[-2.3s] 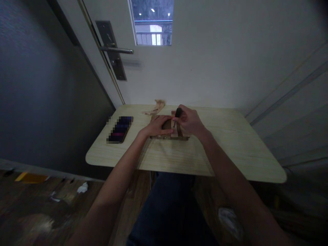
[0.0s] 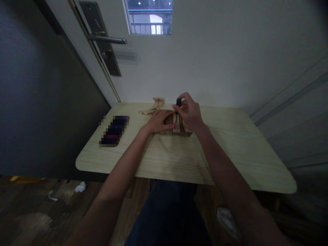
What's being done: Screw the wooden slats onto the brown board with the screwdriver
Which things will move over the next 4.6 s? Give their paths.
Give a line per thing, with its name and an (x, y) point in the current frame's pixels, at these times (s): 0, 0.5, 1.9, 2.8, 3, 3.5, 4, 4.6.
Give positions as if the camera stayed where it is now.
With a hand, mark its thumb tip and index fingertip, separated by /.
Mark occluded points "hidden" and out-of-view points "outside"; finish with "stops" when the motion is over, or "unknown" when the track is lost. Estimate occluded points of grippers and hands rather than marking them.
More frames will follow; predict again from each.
right hand: (173, 106)/(176, 102) (176, 107)/(180, 103) (177, 107)/(173, 100) (173, 110)/(174, 101) (180, 107)/(175, 100) (173, 109)/(179, 103) (175, 111)/(175, 104) (175, 107)/(182, 103)

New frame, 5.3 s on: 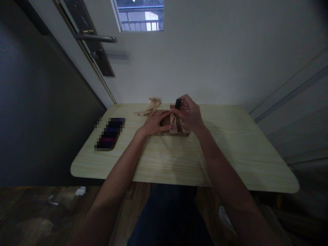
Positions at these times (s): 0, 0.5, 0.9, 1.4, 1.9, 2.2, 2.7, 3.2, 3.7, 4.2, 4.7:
black-handled screwdriver: (177, 107) (177, 107) (179, 105) (181, 104) (181, 105) (183, 101) (183, 100) (175, 104) (165, 96) (158, 96) (160, 96)
left hand: (173, 127)/(173, 112) (173, 127)/(173, 113) (172, 128)/(173, 113) (171, 124)/(172, 119) (171, 129)/(173, 123) (173, 132)/(173, 123) (170, 131)/(174, 123) (162, 127)/(168, 124) (152, 109)/(153, 110) stops
right hand: (171, 109)/(177, 105) (171, 110)/(177, 105) (172, 107)/(179, 102) (178, 102)/(181, 100) (178, 101)/(181, 100) (180, 97)/(183, 98) (179, 97)/(182, 96) (174, 103)/(174, 100) (163, 95)/(164, 92) (155, 94)/(156, 92) (157, 95)/(158, 93)

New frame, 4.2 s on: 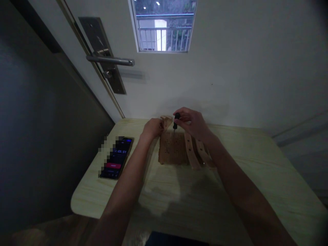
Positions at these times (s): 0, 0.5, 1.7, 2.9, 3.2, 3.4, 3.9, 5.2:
black-handled screwdriver: (176, 122) (177, 121) (181, 119) (198, 119) (192, 123) (191, 124) (191, 125) (195, 123)
curved light wooden slat: (166, 124) (165, 123) (163, 127) (173, 137) (177, 143) (178, 145) (180, 149) (180, 149)
left hand: (161, 129)/(163, 129) (164, 128)/(163, 128) (158, 129)/(158, 127) (173, 139)/(173, 130) (177, 144)/(177, 137) (180, 145)/(179, 141) (181, 154)/(183, 138) (181, 155)/(180, 138)
right hand: (173, 120)/(174, 117) (175, 121)/(175, 117) (180, 118)/(179, 114) (186, 122)/(187, 117) (185, 128)/(181, 123) (182, 129)/(179, 125) (181, 130)/(179, 125) (188, 128)/(184, 123)

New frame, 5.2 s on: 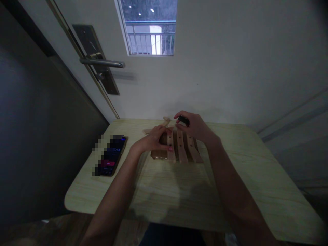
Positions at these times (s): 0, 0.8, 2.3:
black-handled screwdriver: (183, 120) (179, 123) (177, 125)
left hand: (172, 150)/(171, 135) (171, 146)/(170, 133) (162, 128)/(164, 128)
right hand: (176, 125)/(174, 120) (170, 126)/(168, 122) (173, 130)/(169, 126)

